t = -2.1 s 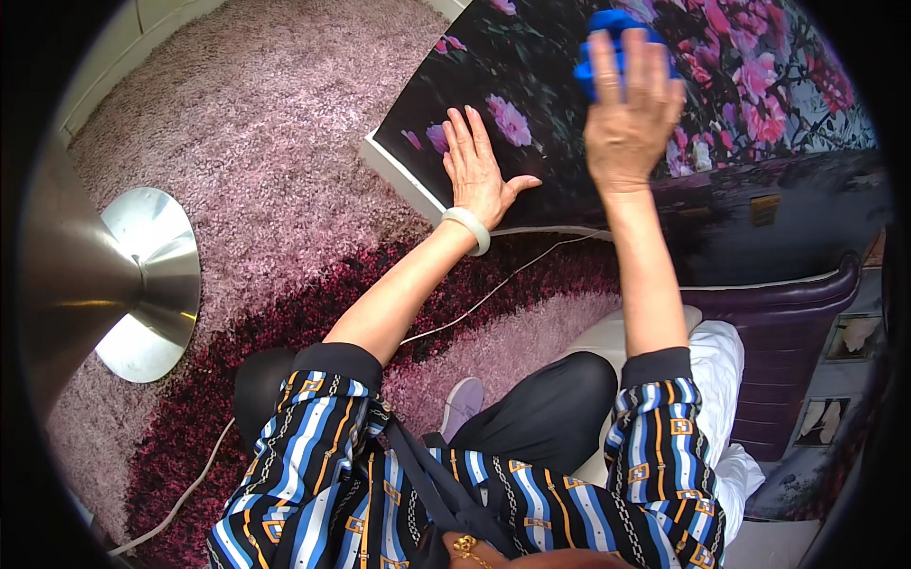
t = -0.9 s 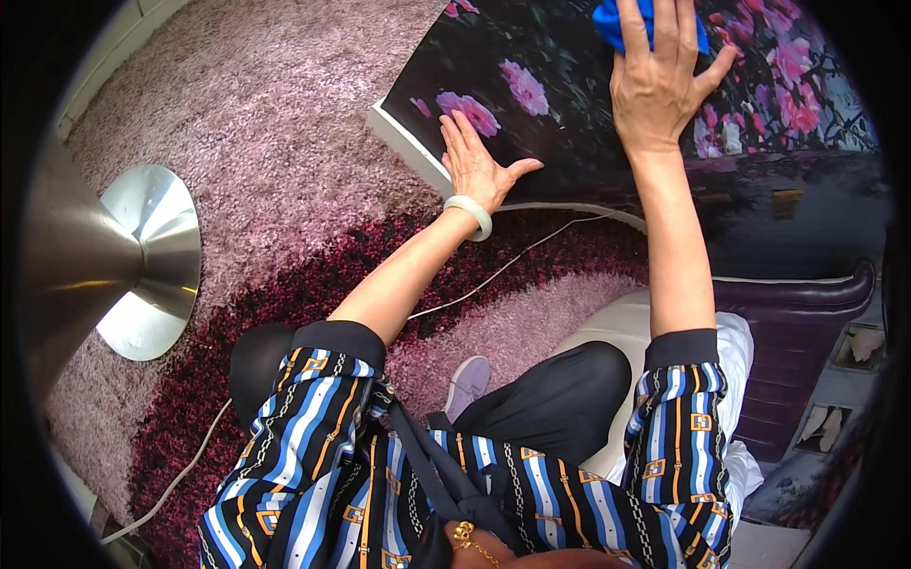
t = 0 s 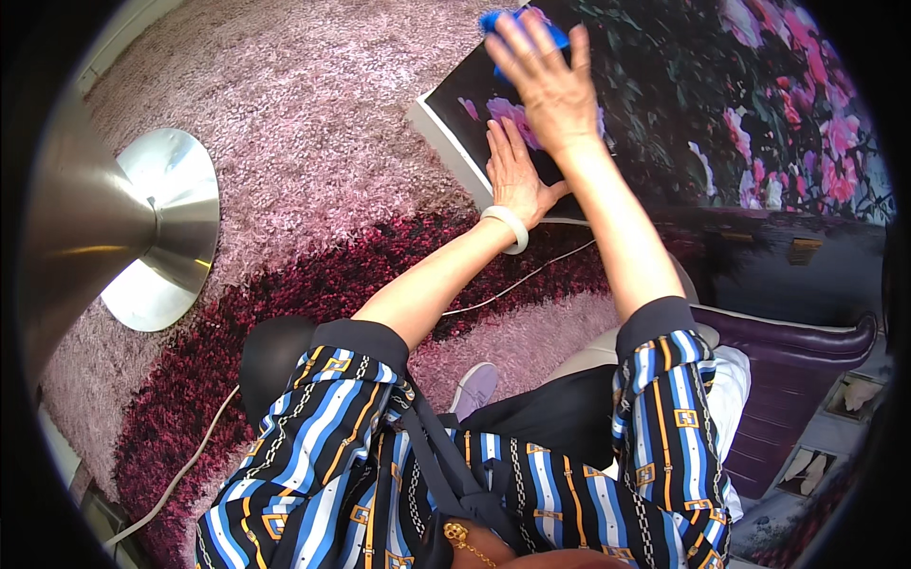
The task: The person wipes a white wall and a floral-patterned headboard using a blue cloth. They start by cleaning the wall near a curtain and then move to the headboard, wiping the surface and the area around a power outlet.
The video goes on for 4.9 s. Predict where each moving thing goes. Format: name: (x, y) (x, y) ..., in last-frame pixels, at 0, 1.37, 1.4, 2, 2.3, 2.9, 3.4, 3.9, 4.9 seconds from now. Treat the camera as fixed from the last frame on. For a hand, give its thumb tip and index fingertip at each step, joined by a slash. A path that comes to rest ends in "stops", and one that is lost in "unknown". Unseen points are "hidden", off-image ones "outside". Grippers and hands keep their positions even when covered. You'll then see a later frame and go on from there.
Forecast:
blue cloth: (521, 34) (474, 144) (471, 146) (500, 165) (556, 144) (558, 158) (656, 169) (581, 197) (615, 190)
left hand: (572, 183)/(500, 117) (553, 240)/(539, 225) (549, 248)/(535, 232) (469, 171)/(461, 157) (507, 169)/(500, 166) (542, 166)/(530, 144) (717, 195)/(746, 183) (706, 174)/(716, 176) (707, 169)/(718, 172)
right hand: (523, 86)/(491, 50) (482, 167)/(460, 146) (484, 173)/(464, 153) (502, 181)/(492, 159) (555, 167)/(547, 140) (556, 187)/(552, 169) (635, 175)/(660, 169) (559, 191)/(583, 195) (603, 186)/(608, 193)

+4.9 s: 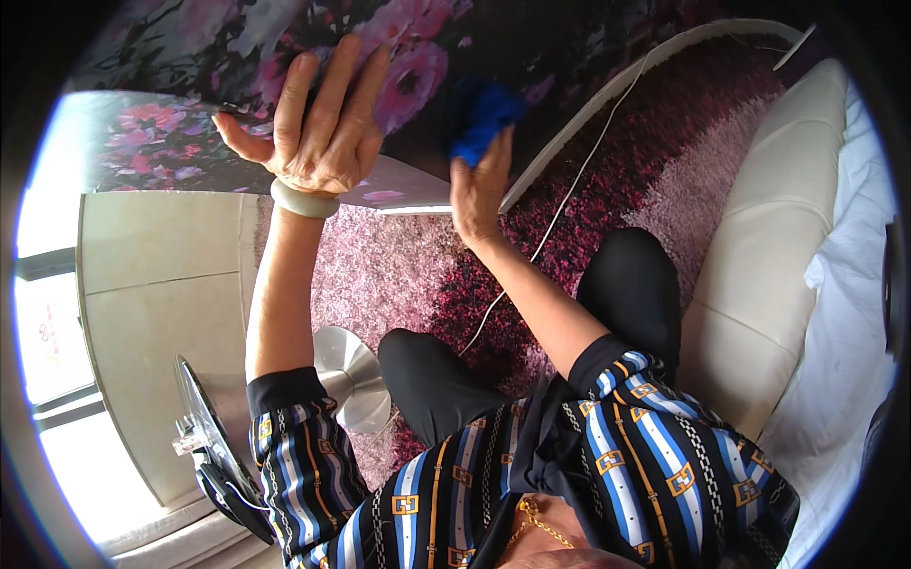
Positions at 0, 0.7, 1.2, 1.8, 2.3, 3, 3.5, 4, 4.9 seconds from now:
blue cloth: (484, 121) (504, 108) (401, 19) (376, 20) (391, 32) (442, 75) (507, 111) (564, 98) (396, 53)
left hand: (359, 106)/(383, 58) (361, 106)/(382, 58) (372, 74)/(386, 5) (382, 100)/(385, 36) (372, 71)/(374, 18) (367, 67)/(380, 19) (350, 73)/(363, 27) unknown
right hand: (455, 150)/(495, 121) (459, 132)/(507, 100) (398, 70)/(409, 4) (377, 70)/outside (381, 88)/(395, 16) (429, 89)/(466, 32) (497, 95)/(518, 74) (563, 79)/(568, 87) (397, 90)/(401, 46)

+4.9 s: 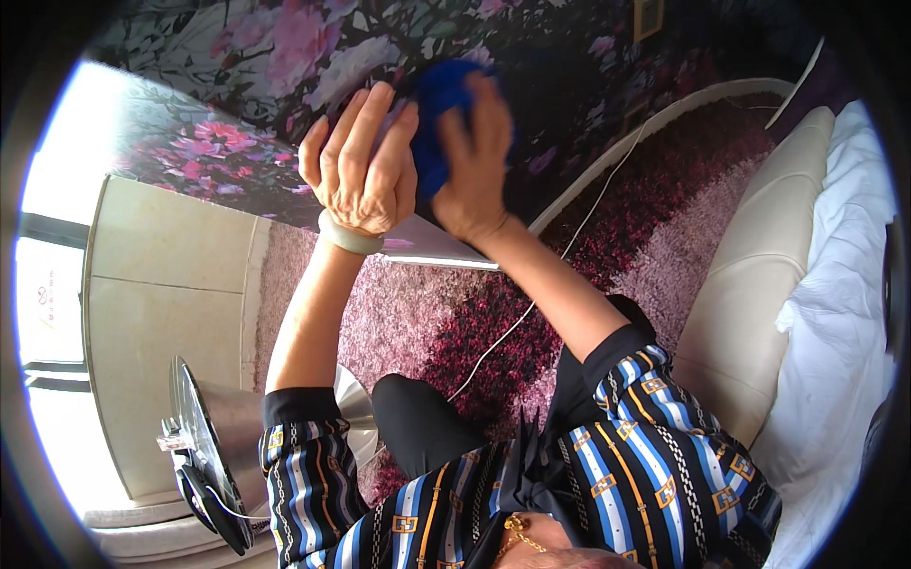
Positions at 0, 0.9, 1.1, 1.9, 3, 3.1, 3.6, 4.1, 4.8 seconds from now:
blue cloth: (443, 114) (452, 89) (517, 44) (408, 99) outside (493, 2) outside (217, 48) outside
left hand: (402, 142)/(406, 106) (356, 144)/(291, 124) (357, 138)/(276, 126) (367, 137)/(292, 117) (365, 144)/(298, 124) (364, 145)/(298, 125) (330, 144)/(260, 117) (278, 139)/(215, 118) (329, 111)/(219, 122)
right hand: (439, 147)/(448, 109) (459, 120)/(461, 74) (499, 69)/(532, 20) (412, 131)/(415, 68) outside (472, 8)/outside outside (270, 77)/(200, 62) outside

